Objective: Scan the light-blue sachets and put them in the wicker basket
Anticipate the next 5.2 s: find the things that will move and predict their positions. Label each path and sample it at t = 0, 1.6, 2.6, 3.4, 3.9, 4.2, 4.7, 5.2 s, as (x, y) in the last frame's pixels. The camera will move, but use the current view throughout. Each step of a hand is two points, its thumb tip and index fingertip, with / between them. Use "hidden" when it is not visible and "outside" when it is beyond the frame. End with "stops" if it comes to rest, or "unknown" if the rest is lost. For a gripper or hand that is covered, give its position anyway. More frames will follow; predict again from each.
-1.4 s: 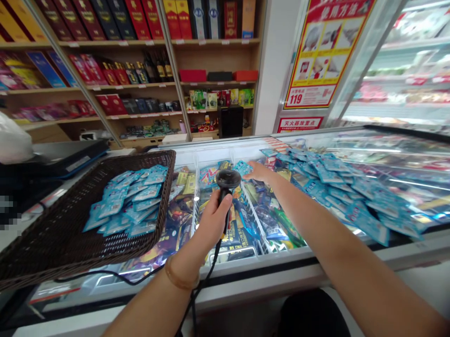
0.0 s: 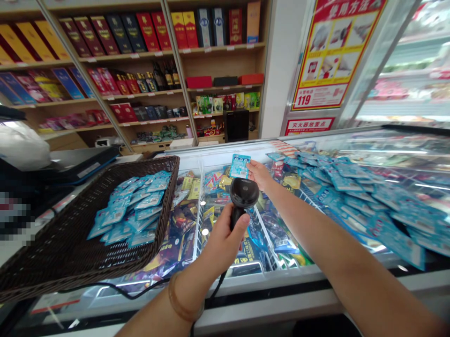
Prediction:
black handheld barcode scanner: (242, 200) (130, 214) (218, 192) (224, 195) (233, 195) (240, 198) (244, 199) (244, 199)
light-blue sachet: (240, 167) (142, 190) hidden hidden hidden hidden hidden hidden
light-blue sachet: hidden hidden (292, 164) (258, 176) (257, 169) (255, 167) stops
left hand: (248, 214)/(246, 215) (125, 195)/(139, 208) (223, 191)/(223, 198) (229, 195)/(227, 202) (240, 197)/(237, 204) (248, 204)/(243, 210) (251, 205)/(246, 212) (252, 206)/(246, 213)
right hand: (241, 162)/(247, 166) (175, 167)/(177, 163) (283, 172)/(291, 169) (259, 179)/(265, 172) (260, 168)/(260, 167) (252, 169)/(258, 168) (251, 166)/(258, 170) (251, 165)/(257, 170)

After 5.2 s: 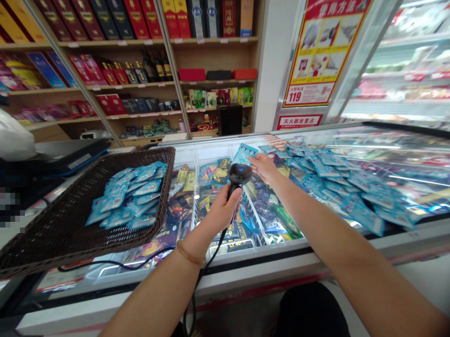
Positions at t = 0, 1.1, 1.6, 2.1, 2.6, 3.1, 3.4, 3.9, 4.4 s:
black handheld barcode scanner: (238, 183) (96, 164) (191, 145) (224, 153) (227, 155) (217, 164) (224, 164) (230, 166) (232, 166)
light-blue sachet: (245, 155) (149, 171) hidden hidden hidden hidden hidden hidden hidden
light-blue sachet: (266, 149) (266, 149) (266, 149) (256, 155) (246, 162) (247, 158) (248, 155) (251, 150) (248, 148)
left hand: (244, 187)/(239, 196) (89, 149)/(105, 162) (194, 132)/(198, 147) (228, 148)/(228, 159) (227, 150)/(229, 161) (220, 158)/(221, 169) (227, 162)/(227, 172) (233, 164)/(231, 174) (235, 165)/(233, 175)
right hand: (244, 155)/(249, 159) (151, 156)/(151, 151) (238, 157)/(237, 150) unknown

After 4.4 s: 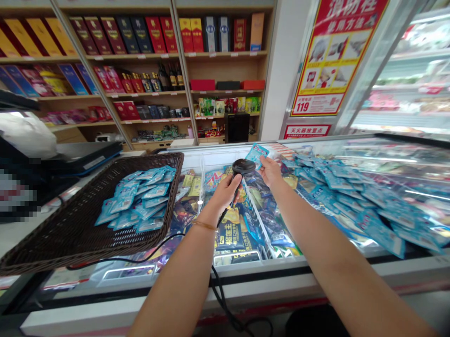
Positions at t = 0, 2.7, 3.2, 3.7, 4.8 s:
black handheld barcode scanner: (240, 173) (232, 175) (231, 178) (230, 177) (237, 177)
light-blue sachet: hidden hidden (267, 170) hidden (251, 156)
left hand: (244, 172)/(241, 182) (237, 174)/(236, 185) (235, 179)/(234, 187) (233, 177)/(233, 187) (240, 183)/(237, 191)

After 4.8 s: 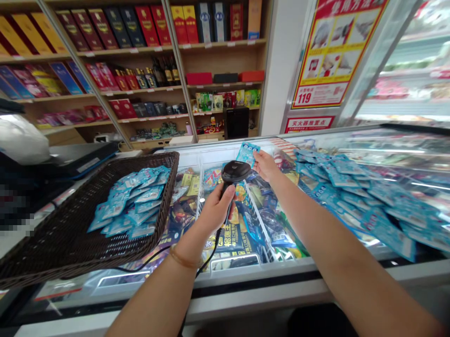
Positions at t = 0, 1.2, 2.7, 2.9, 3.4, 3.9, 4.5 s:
black handheld barcode scanner: (233, 179) (235, 180) (218, 170) (221, 172) (224, 178) stops
light-blue sachet: (247, 154) (246, 154) (84, 236) stops
left hand: (235, 186)/(233, 193) (241, 188)/(237, 195) (221, 161)/(222, 177) (222, 164)/(224, 179) (227, 168)/(229, 182) (227, 170)/(229, 183) (225, 172)/(227, 184)
right hand: (249, 149)/(250, 153) (247, 149)/(250, 156) (278, 172)/(280, 169) (282, 176)/(293, 172) (275, 171)/(284, 169) (284, 171)/(299, 170) (252, 187)/(255, 176)

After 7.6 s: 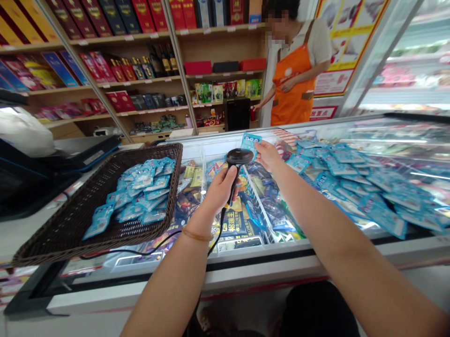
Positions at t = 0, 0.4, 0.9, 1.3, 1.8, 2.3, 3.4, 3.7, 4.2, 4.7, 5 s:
black handheld barcode scanner: (237, 165) (238, 165) (239, 166) (221, 163) (119, 161) (184, 149) (240, 166) (240, 166) (241, 167) (245, 168) (252, 170)
light-blue sachet: (299, 163) (299, 163) (299, 163) (299, 163) (299, 163) (299, 163) (277, 156) (266, 162) (268, 162) (271, 155) (270, 152)
left hand: (239, 164)/(237, 177) (240, 164)/(237, 176) (240, 166)/(238, 177) (223, 157)/(225, 170) (116, 148)/(131, 163) (183, 139)/(192, 155) (243, 161)/(242, 173) (241, 162)/(240, 174) (243, 162)/(243, 175) (244, 163)/(248, 173) (250, 165)/(255, 174)
right hand: (251, 140)/(252, 145) (251, 139)/(251, 143) (251, 139)/(253, 144) (243, 143)/(245, 147) (154, 153)/(157, 151) (231, 152)/(234, 144) (277, 160)/(279, 144) (264, 164)/(266, 159) (266, 161)/(266, 158) (270, 154)/(271, 152) (269, 148)/(272, 150)

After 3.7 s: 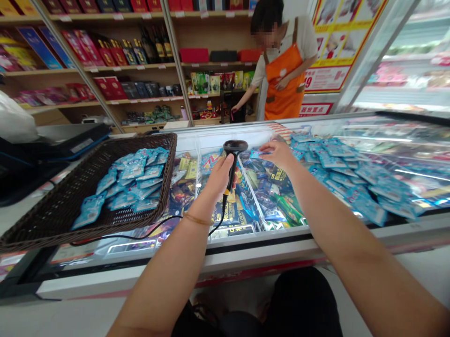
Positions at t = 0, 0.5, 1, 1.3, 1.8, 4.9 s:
black handheld barcode scanner: (234, 156) (235, 157) (239, 158) (245, 160) (247, 161) (235, 160)
light-blue sachet: (260, 153) (262, 152) (265, 146) (264, 142) (262, 139) hidden
left hand: (235, 151)/(234, 164) (236, 151)/(237, 165) (238, 152)/(242, 164) (243, 154)/(249, 165) (247, 156)/(251, 167) (237, 156)/(236, 168)
right hand: (258, 156)/(260, 151) (260, 153)/(261, 150) (264, 146)/(265, 145) (264, 140)/(266, 142) (262, 138)/(267, 142) (251, 151)/(259, 150)

